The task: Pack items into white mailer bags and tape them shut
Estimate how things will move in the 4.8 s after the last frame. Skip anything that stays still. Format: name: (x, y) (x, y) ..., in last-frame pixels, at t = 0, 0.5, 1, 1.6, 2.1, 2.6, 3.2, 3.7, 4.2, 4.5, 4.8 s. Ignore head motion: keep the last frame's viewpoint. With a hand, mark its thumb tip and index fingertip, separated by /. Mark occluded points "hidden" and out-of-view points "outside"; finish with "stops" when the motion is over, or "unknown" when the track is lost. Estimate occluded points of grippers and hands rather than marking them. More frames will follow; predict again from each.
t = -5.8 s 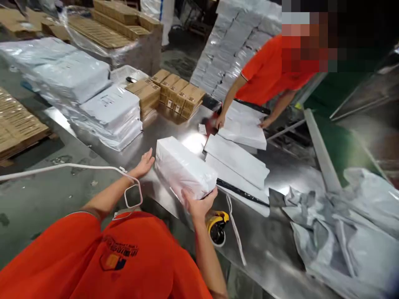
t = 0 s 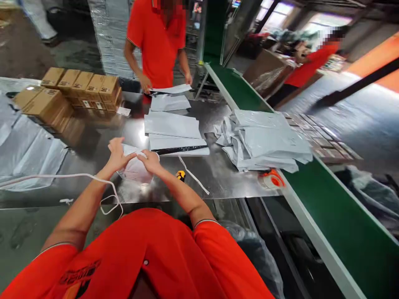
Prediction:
white mailer parcel with shipping label: (136, 164) (135, 170) (132, 167) (141, 169) (136, 173) (131, 174) (131, 174) (131, 174) (139, 169) (140, 167) (138, 175)
yellow tape dispenser: (181, 176) (181, 176) (181, 176) (180, 182) (153, 156) (153, 158) (150, 162) (144, 157) (168, 164) (168, 176) (160, 169)
left hand: (135, 151)/(127, 146) (136, 158)/(134, 164) (136, 160)/(138, 151) (138, 160)/(140, 157) (140, 160)/(140, 160) (130, 148)/(135, 157) (98, 150)/(100, 155) (117, 161)/(110, 159) (127, 176)/(132, 151) (125, 175)/(129, 155) (125, 181)/(122, 164)
right hand: (136, 157)/(136, 157) (144, 155)/(144, 149) (137, 164)/(138, 167) (174, 184)/(180, 189) (160, 157)/(161, 158) (162, 164)/(160, 164) (156, 165)/(157, 165) (147, 158)/(153, 161) (175, 164)/(175, 166) (175, 176)/(179, 180) (165, 168)/(168, 171)

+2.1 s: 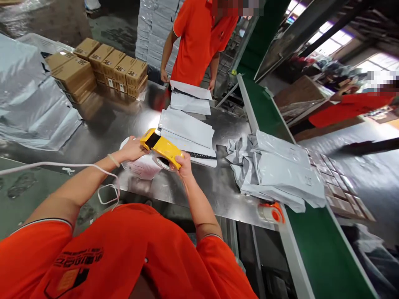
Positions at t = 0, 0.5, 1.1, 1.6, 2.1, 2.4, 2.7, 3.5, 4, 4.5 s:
white mailer parcel with shipping label: (142, 162) (138, 162) (138, 162) (138, 162) (146, 159) (147, 158) (143, 164) (140, 173) (134, 165) (135, 156)
yellow tape dispenser: (162, 150) (162, 153) (158, 155) (154, 149) (174, 163) (171, 174) (165, 165) (180, 194) (171, 188) (157, 155)
left hand: (149, 150)/(149, 151) (144, 136)/(146, 147) (112, 128)/(112, 134) (127, 145)/(120, 140) (132, 162)/(143, 140) (131, 160)/(140, 142) (129, 167)/(131, 149) (118, 171)/(129, 155) (158, 187)/(165, 168) (130, 164)/(131, 126)
right hand: (172, 154)/(171, 156) (171, 161)/(168, 161) (164, 161)/(165, 161) (159, 151)/(162, 156) (183, 165)/(182, 167) (178, 177)/(181, 181) (172, 166)/(174, 170) (182, 196)/(189, 199) (177, 190)/(180, 192) (160, 149)/(166, 154)

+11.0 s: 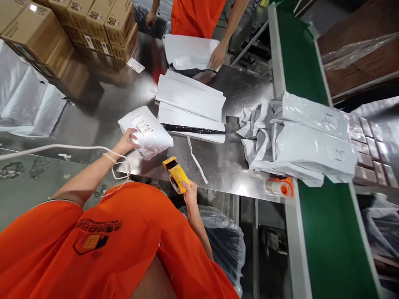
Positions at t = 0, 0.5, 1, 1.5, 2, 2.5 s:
yellow tape dispenser: (177, 174) (175, 175) (169, 169) (164, 171) (178, 175) (173, 172)
left hand: (141, 148)/(138, 132) (142, 150)/(132, 141) (162, 152)/(158, 155) (161, 156)/(157, 156) (154, 134)/(151, 136) (153, 136)/(155, 129)
right hand: (181, 180)/(181, 184) (179, 181)/(180, 185) (174, 178)/(179, 183) (168, 181)/(176, 187) (181, 180)/(185, 186) (171, 173)/(176, 180)

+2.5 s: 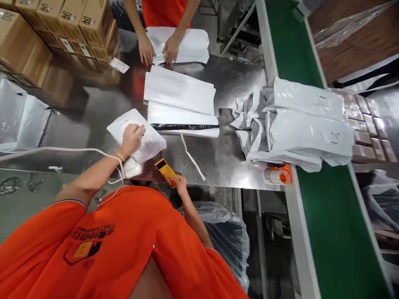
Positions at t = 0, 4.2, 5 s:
white mailer parcel with shipping label: (137, 137) (145, 166) (159, 175)
yellow tape dispenser: (167, 173) hidden (185, 180)
white adhesive backing strip: (192, 159) (192, 159) (194, 169)
left hand: (143, 138)/(145, 131) (131, 155)/(126, 141) (146, 181)/(142, 157)

